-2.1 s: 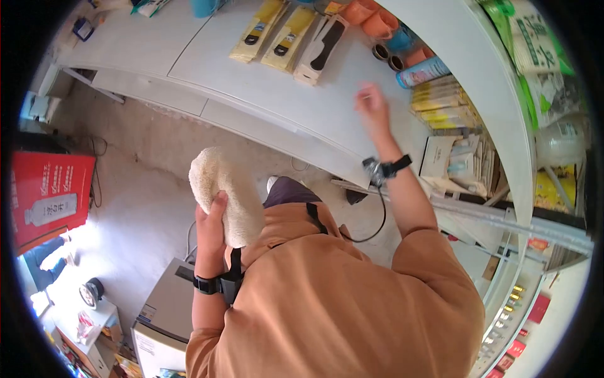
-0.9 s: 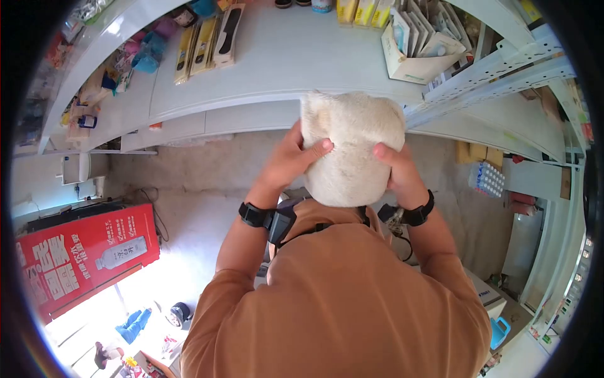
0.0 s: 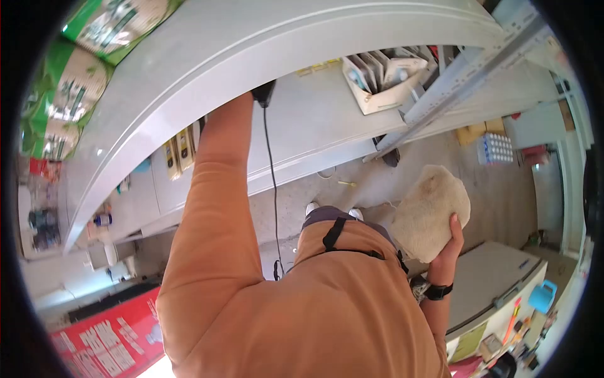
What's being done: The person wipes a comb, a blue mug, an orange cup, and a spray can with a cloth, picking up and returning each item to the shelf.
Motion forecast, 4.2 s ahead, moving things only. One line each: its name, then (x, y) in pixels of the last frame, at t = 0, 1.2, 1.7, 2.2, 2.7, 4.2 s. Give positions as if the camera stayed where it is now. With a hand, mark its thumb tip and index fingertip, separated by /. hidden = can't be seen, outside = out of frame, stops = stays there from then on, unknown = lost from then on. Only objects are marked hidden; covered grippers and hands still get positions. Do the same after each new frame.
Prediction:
cream terry cloth: (429, 214) (363, 217) (365, 192) (297, 275) (272, 260) (310, 249)
blue spray can with white cap: hidden (308, 176) (331, 201) (271, 235) (252, 252) (284, 235)
left hand: (263, 49)/(244, 41) (317, 192)/(321, 178) (341, 221)/(330, 201) (248, 246)/(274, 227) (230, 261)/(237, 231) (260, 251)/(267, 216)
right hand: (455, 214)/(444, 200) (357, 239)/(365, 201) (361, 200)/(381, 164) (303, 295)/(297, 268) (264, 266)/(272, 237) (304, 266)/(309, 233)

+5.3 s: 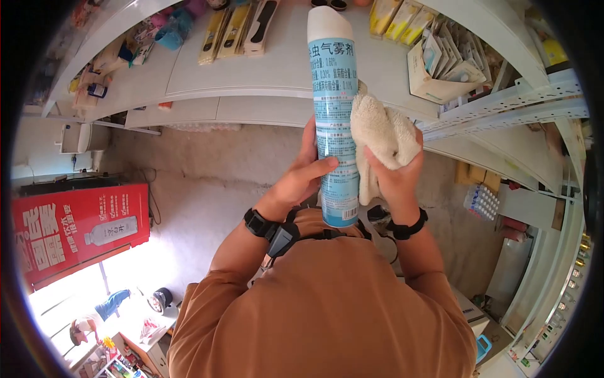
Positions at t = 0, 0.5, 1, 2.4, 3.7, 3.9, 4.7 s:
cream terry cloth: (382, 137) (360, 130) hidden (371, 95) (369, 90) (385, 104) (355, 151)
blue spray can with white cap: (334, 118) (313, 112) (297, 110) (315, 105) (317, 111) (327, 103) (359, 111)
left hand: (337, 157)/(328, 113) (315, 165)/(295, 104) (297, 162)/(281, 104) (306, 148)/(302, 97) (313, 162)/(299, 98) (318, 158)/(304, 93) (320, 156)/(320, 99)
right hand: (363, 152)/(393, 118) (338, 148)/(377, 103) unknown

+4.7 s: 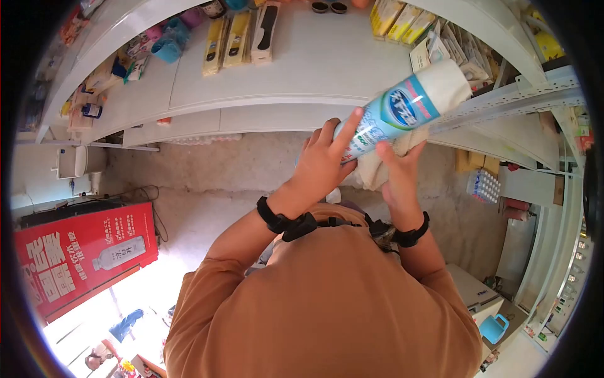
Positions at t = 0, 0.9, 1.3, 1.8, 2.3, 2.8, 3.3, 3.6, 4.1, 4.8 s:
cream terry cloth: (389, 156) (431, 141) (410, 149) (423, 144) (433, 153) (414, 161) (392, 164) (400, 169) (407, 153) (386, 179)
blue spray can with white cap: (389, 118) (393, 129) (384, 121) (388, 124) (396, 132) (397, 132) (388, 126) (400, 127) (395, 118) (377, 133)
left hand: (351, 163)/(353, 107) (370, 188)/(368, 122) (369, 177)/(362, 113) (365, 182)/(359, 117) (365, 192)/(366, 125) (354, 175)/(362, 126) (341, 168)/(355, 124) (359, 187)/(368, 127) (362, 177)/(364, 114) (361, 161)/(349, 118)
right hand: (376, 142)/(411, 116) (436, 143)/(448, 119) (408, 159)/(425, 124) (457, 151)/(444, 124) (468, 166)/(471, 110) (426, 147)/(438, 126) (404, 146)/(411, 126) (419, 150)/(400, 128) (408, 145)/(421, 128) (386, 171)/(394, 131)

